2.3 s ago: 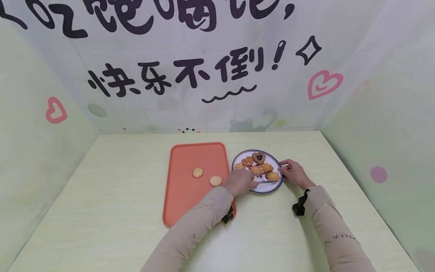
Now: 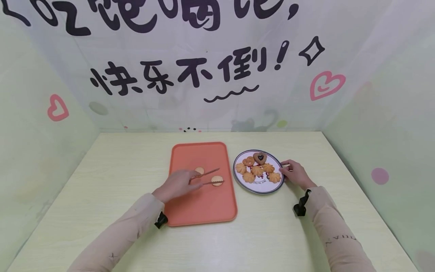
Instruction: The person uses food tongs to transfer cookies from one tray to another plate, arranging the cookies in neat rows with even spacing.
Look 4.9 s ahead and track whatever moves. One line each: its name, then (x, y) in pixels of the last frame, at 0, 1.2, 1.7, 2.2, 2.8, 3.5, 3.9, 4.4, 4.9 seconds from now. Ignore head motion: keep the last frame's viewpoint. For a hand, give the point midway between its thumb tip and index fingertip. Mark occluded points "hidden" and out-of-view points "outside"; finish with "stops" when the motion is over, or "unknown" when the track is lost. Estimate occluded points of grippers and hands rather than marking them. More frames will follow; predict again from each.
metal food tongs: (200, 180) (197, 184) (199, 181) (216, 176) (239, 179) (247, 182) (247, 182) (248, 181) (239, 173)
round pale cookie: (217, 181) (218, 181) (219, 176) (237, 171) (259, 176) (264, 181) stops
left hand: (203, 182) (201, 187) (202, 183) (219, 178) (242, 180) (249, 183) (249, 183) (250, 184) (241, 176)

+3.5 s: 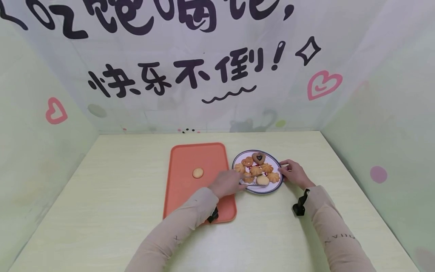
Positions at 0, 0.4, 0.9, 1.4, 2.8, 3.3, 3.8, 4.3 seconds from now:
metal food tongs: (245, 182) (246, 182) (247, 181) (237, 173) (181, 177) (181, 178) (181, 179) (189, 176)
round pale cookie: (198, 173) (198, 173) (198, 173) (198, 173) (198, 173) (198, 173) (197, 172) (207, 170)
left hand: (248, 183) (248, 183) (248, 184) (240, 176) (183, 179) (183, 180) (182, 180) (191, 179)

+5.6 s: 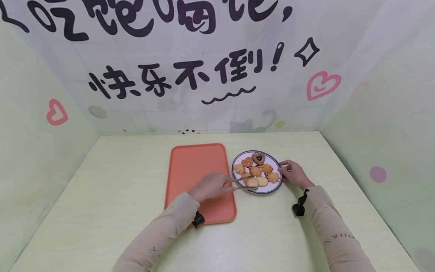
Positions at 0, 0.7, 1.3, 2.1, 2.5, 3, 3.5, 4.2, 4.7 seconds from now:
metal food tongs: (234, 184) (238, 186) (237, 186) (236, 186) (228, 182) (202, 167) (163, 173) (142, 187) (140, 189)
left hand: (236, 186) (239, 189) (238, 189) (237, 188) (232, 183) (204, 170) (165, 176) (145, 184) (145, 184)

